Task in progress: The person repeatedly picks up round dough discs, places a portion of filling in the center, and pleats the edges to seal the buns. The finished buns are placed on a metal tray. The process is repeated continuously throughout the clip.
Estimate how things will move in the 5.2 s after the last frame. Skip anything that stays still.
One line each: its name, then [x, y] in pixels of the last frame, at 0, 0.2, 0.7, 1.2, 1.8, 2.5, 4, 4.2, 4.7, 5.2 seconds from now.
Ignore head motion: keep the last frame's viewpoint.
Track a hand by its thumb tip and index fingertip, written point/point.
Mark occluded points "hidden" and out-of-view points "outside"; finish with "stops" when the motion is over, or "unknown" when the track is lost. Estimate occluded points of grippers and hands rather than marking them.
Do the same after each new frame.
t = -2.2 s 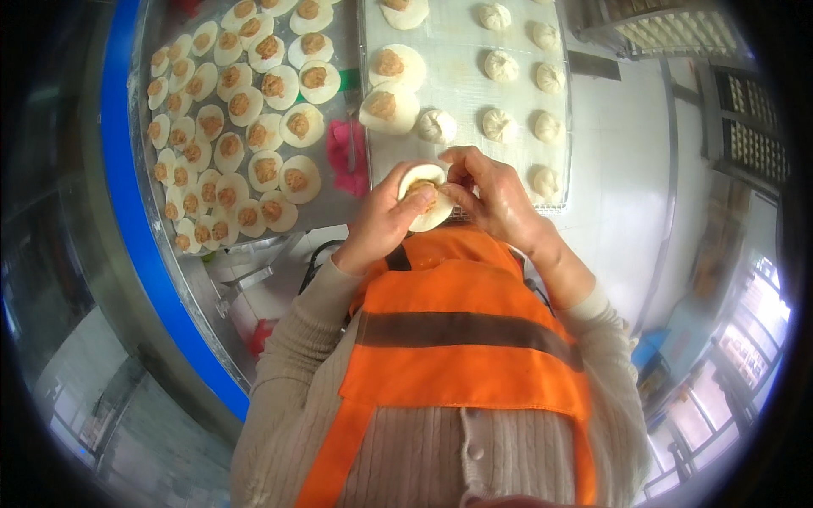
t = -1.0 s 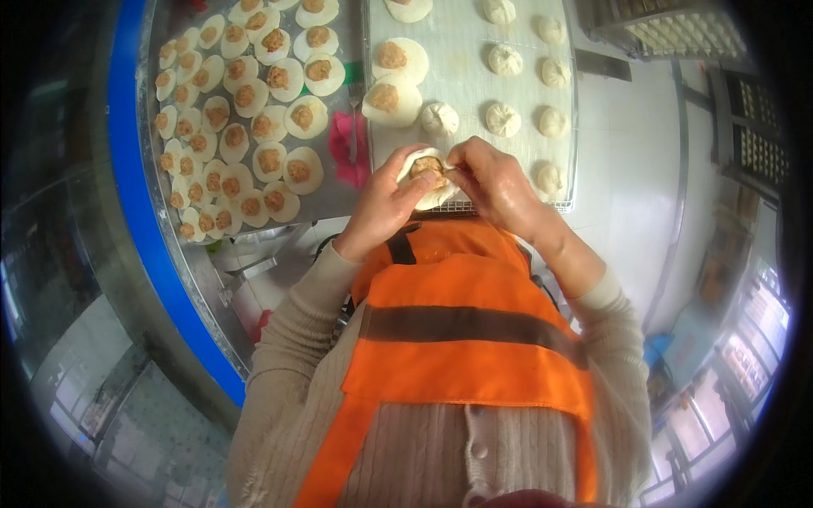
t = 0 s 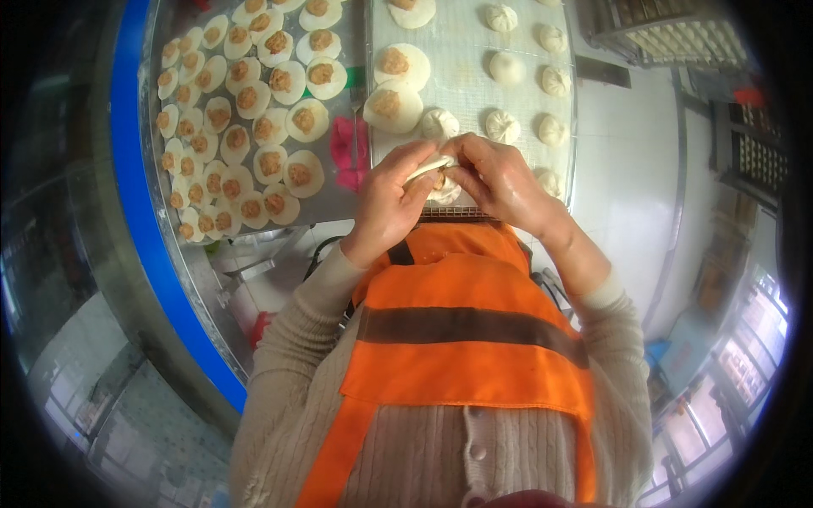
filled dough wrapper / pleated bun: [434, 175] [437, 186] [442, 171] [446, 172] [439, 186] [420, 191] [446, 107] [449, 73] stops
filled dough wrapper / pleated bun: [393, 108] [393, 108] [393, 108] [393, 108] [393, 108] [393, 108] [393, 108] [397, 109] [400, 112] [394, 125]
left hand: [430, 175]/[430, 147] [431, 177]/[434, 146] [437, 155]/[444, 134] [424, 122]/[453, 149] [412, 125]/[452, 152] [391, 127]/[438, 160] [392, 108]/[392, 106] [395, 111]/[372, 99] [405, 120]/[377, 112] [405, 141]/[387, 122]
right hand: [457, 178]/[452, 164] [455, 187]/[449, 171] [467, 170]/[456, 150] [460, 171]/[461, 157] [454, 176]/[456, 166] [443, 189]/[441, 176] [446, 127]/[446, 89] [451, 88]/[452, 54] [453, 79]/[460, 57] [506, 17]/[499, 16]

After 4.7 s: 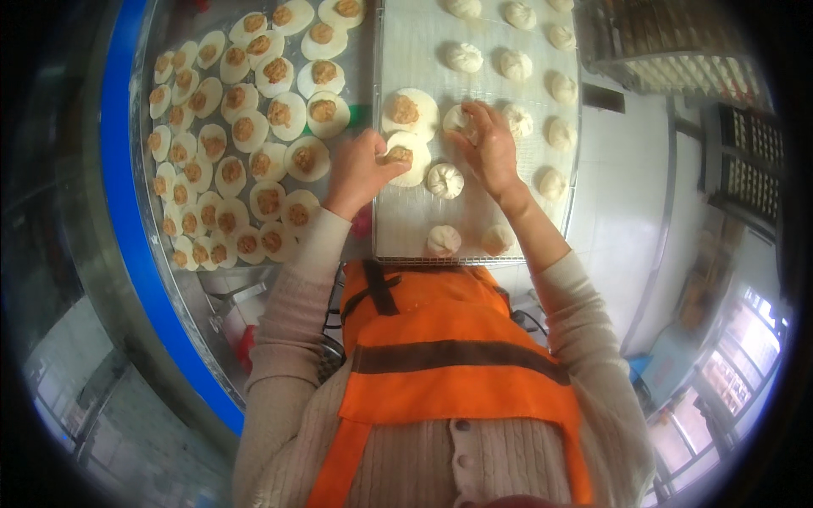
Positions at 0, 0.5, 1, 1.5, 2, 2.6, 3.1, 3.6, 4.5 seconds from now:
filled dough wrapper / pleated bun: [404, 159] [399, 174] [415, 205] [440, 233] [437, 228] [433, 213] [432, 208] [401, 203] [382, 210]
left hand: [408, 165]/[379, 153] [407, 189]/[389, 166] [414, 199]/[421, 167] [444, 221]/[446, 190] [442, 216]/[443, 182] [432, 198]/[430, 163] [430, 187]/[424, 145] [399, 187]/[402, 161] [375, 197]/[378, 172]
right hand: [460, 127]/[469, 104] [527, 76]/[520, 74] [452, 178]/[443, 169] [463, 218]/[466, 203] [472, 211]/[469, 199] [454, 206]/[457, 196] [457, 199]/[454, 180] [497, 114]/[485, 110] [550, 91]/[540, 88]

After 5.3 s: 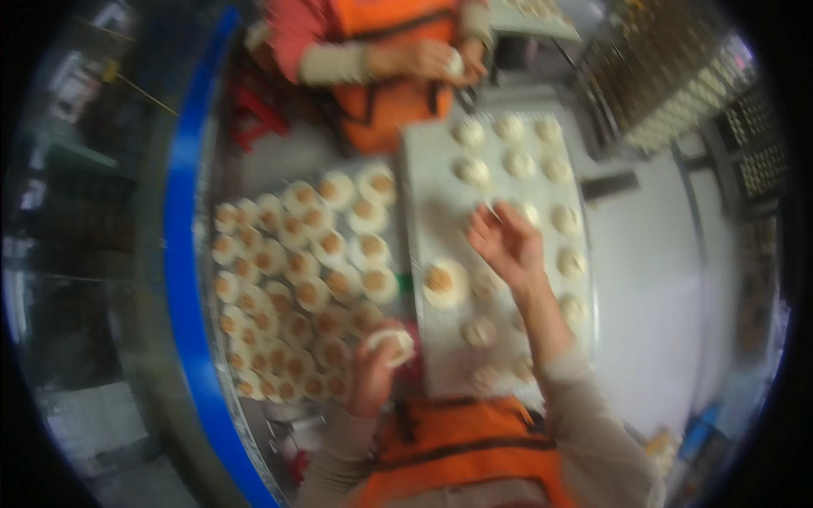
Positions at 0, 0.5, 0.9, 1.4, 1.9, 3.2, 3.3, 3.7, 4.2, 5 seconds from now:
filled dough wrapper / pleated bun: [391, 347] [323, 214] [304, 182] [417, 259] [442, 284] [470, 333] [463, 334] [469, 338] [458, 355] [464, 378]
left hand: [390, 337]/[391, 321] [321, 210]/[312, 206] [299, 181]/[295, 179] [420, 250]/[419, 236] [440, 271]/[442, 249] [457, 318]/[479, 296] [440, 303]/[481, 294] [440, 298]/[482, 306] [437, 299]/[477, 320] [451, 326]/[477, 351]
right hand: [502, 211]/[494, 211] [358, 403]/[355, 391] [402, 459]/[398, 452] [519, 196]/[512, 198] [458, 279]/[452, 261] [492, 336]/[482, 325] [489, 338]/[485, 328] [486, 340]/[483, 333] [479, 360]/[463, 347] [482, 380]/[472, 371]

